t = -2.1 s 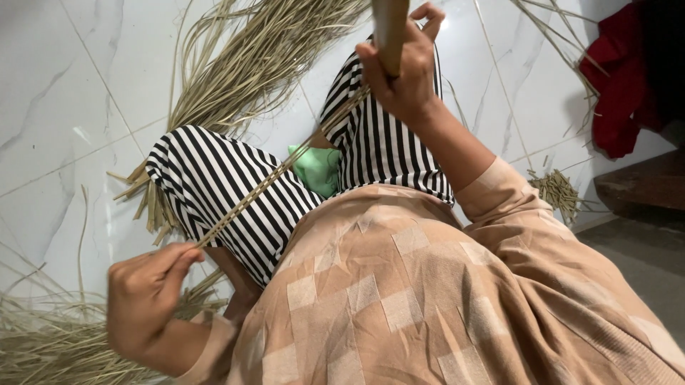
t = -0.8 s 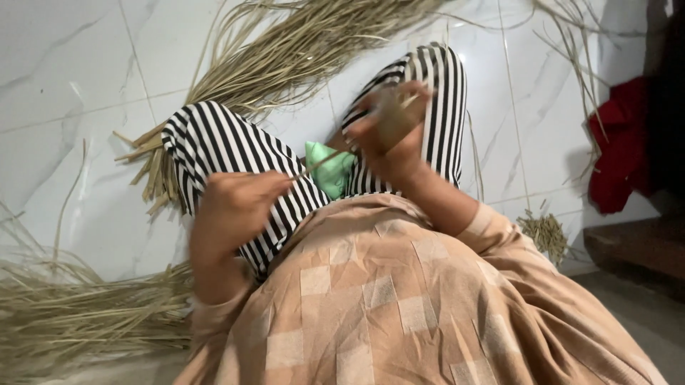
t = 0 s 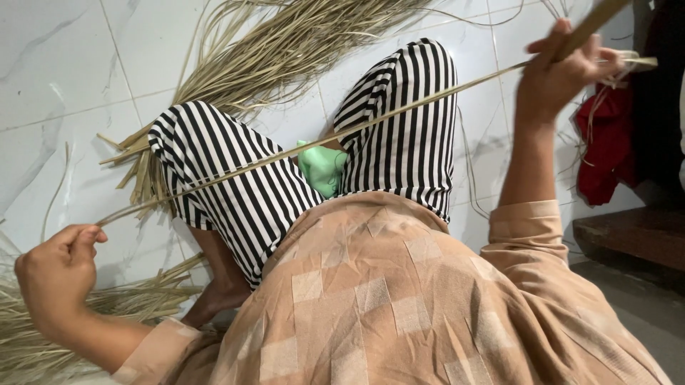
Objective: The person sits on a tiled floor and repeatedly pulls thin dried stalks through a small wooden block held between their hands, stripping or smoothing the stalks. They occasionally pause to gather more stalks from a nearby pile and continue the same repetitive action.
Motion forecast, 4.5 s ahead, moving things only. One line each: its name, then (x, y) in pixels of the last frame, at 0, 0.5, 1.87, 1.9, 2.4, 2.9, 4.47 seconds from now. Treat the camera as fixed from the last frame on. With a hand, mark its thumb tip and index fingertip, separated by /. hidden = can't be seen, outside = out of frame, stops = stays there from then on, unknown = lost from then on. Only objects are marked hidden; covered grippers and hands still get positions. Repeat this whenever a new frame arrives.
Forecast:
flat bamboo stick: (591, 24) (283, 203) (378, 125) (374, 122) (358, 109) (349, 110) outside
thin dried stalk strands: (332, 138) (369, 87) hidden hidden hidden hidden hidden
left hand: (90, 227)/(101, 235) (304, 181)/(289, 174) (119, 301)/(134, 287) (136, 284)/(141, 280) (133, 241)/(127, 242) (140, 142)/(137, 132) (99, 193)/(96, 190)
right hand: (564, 23)/(534, 43) (303, 151)/(302, 152) (337, 128)/(329, 135) (335, 127)/(327, 135) (326, 110)/(320, 125) (320, 110)/(315, 124) outside

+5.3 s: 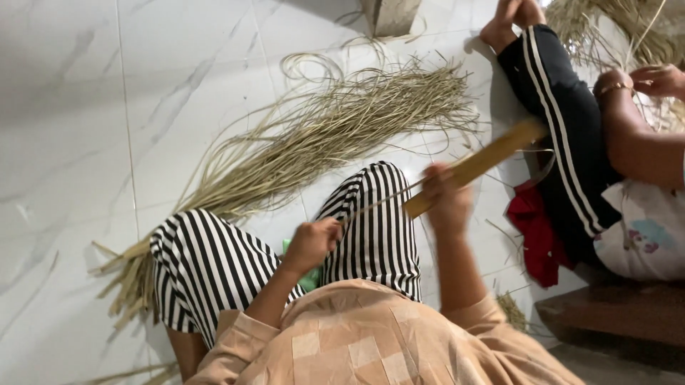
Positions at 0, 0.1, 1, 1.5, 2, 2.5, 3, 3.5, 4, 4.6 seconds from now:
flat bamboo stick: (476, 166) (530, 147) (364, 205) (363, 204) (365, 204) (376, 179) (373, 177) (380, 180) (373, 177) (378, 191)
thin dried stalk strands: (385, 199) (411, 184) (317, 195) (324, 198) (328, 202) (358, 186) (355, 187) (352, 194) (348, 191) (357, 188)
left hand: (340, 230)/(336, 243) (327, 224)/(326, 239) (312, 217)/(316, 226) (321, 223)/(320, 230) (319, 220)/(319, 233) (330, 222)/(332, 236) (339, 220)/(340, 244) (338, 220)/(346, 232) (327, 217)/(341, 228) (339, 228)/(341, 236)
right hand: (444, 171)/(438, 173) (488, 144)/(483, 150) (352, 224)/(345, 225) (352, 224)/(345, 225) (353, 223)/(347, 226) (335, 199)/(342, 213) (338, 201)/(344, 215) (343, 204)/(346, 209) (332, 210)/(337, 210) (337, 213)/(345, 215)

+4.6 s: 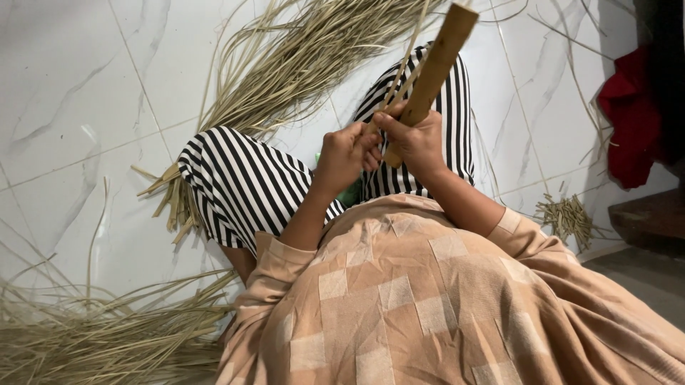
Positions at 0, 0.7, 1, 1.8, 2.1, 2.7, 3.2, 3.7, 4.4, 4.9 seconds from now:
flat bamboo stick: (430, 80) (449, 70) (410, 119) (377, 130) (365, 134) (363, 150) (360, 163) (438, 37) (359, 165) (370, 151)
thin dried stalk strands: (400, 77) (388, 77) (438, 65) (417, 74) (422, 66) (430, 95) (407, 67) (395, 119) (417, 62) (401, 101)
left hand: (376, 135)/(379, 145) (365, 126)/(375, 137) (372, 136)/(375, 135) (367, 147)/(373, 151) (368, 152)/(366, 136) (368, 179)/(373, 191) (359, 175)/(358, 176) (364, 182)/(370, 184) (359, 178)/(360, 166) (356, 177)/(362, 184)
right hand: (373, 115)/(384, 118) (422, 93)/(405, 106) (385, 118)/(377, 106) outside (361, 123)/(375, 130) unknown

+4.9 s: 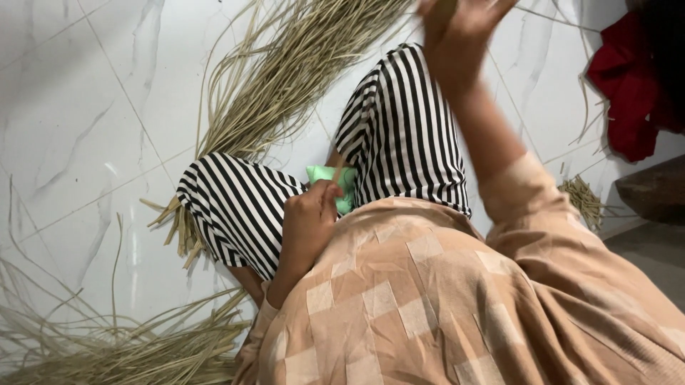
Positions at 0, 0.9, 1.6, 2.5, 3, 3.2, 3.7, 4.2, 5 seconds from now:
flat bamboo stick: (342, 161) (359, 133) (333, 188) (342, 183) outside (330, 202) (418, 84) (380, 126) (350, 179)
thin dried stalk strands: (369, 107) (431, 72) (384, 98) (385, 81) (383, 106) (376, 90) (352, 118) (407, 54) (388, 84)
left hand: (336, 187)/(343, 193) (339, 185)/(340, 190) (341, 195)/(339, 171) (338, 198)/(335, 201) (340, 185)/(344, 193) (365, 200)/(352, 190) (336, 180)/(337, 183) (348, 191)/(348, 187) (342, 189)/(336, 199)

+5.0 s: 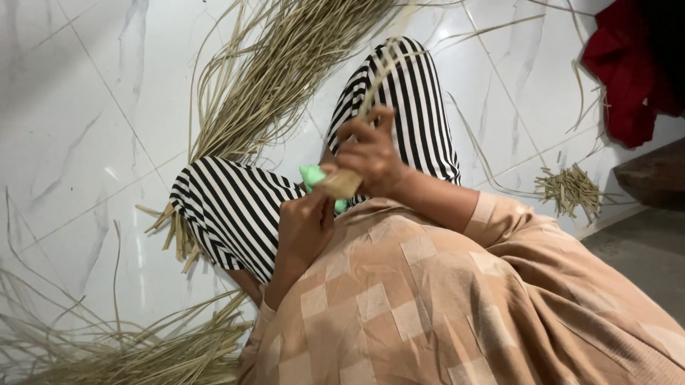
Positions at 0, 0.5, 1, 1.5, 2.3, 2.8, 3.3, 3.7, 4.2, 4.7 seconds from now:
flat bamboo stick: (340, 184) (484, 5) (334, 156) (328, 119) (301, 203) (430, 23) (352, 109) (295, 192) (299, 183) (303, 175)
thin dried stalk strands: (375, 86) (381, 89) (404, 76) (378, 60) (345, 84) (367, 125) (323, 152) (349, 89) (347, 132) (356, 82)
left hand: (334, 194)/(328, 204) (289, 192)/(301, 178) (316, 167)/(315, 156) (330, 178)/(332, 189) (328, 196)/(319, 185) (293, 214)/(304, 222) (296, 194)/(300, 213) (311, 201)/(304, 185) (272, 221)/(282, 230) (314, 202)/(314, 214)
right hand: (330, 162)/(340, 170) outside/(471, 29) (323, 141)/(317, 146) (328, 116)/(338, 126) (305, 176)/(326, 180) (429, 11)/outside (359, 91)/(365, 83) (296, 183)/(317, 172) outside/(430, 26) (302, 156)/(312, 157)

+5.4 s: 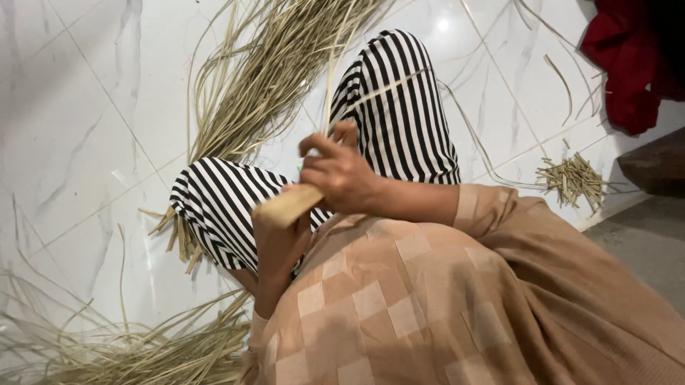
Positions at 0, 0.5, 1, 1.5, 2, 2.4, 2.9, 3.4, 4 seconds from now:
flat bamboo stick: (289, 204) (367, 40) (280, 181) (393, 18) (336, 121) (292, 199) (423, 18) (376, 79) (318, 151)
thin dried stalk strands: (332, 91) (335, 140) (336, 81) (340, 135) (310, 132) (347, 80) (341, 146) (350, 119) (324, 180)
left hand: (309, 197)/(311, 200) (290, 215)/(304, 238) (303, 199)/(305, 219) (287, 223)/(301, 240) (273, 221)/(287, 233) (306, 208)/(305, 222) (268, 235)/(280, 253) (235, 250)/(247, 256) (288, 222)/(288, 244)
right hand: (295, 181)/(305, 187) (358, 44)/(348, 23) (288, 187)/(312, 182) (373, 15)/(390, 53) (377, 34)/(386, 54) (293, 198)/(315, 181) (409, 16)/(417, 43) outside/(485, 9) (313, 149)/(330, 155)

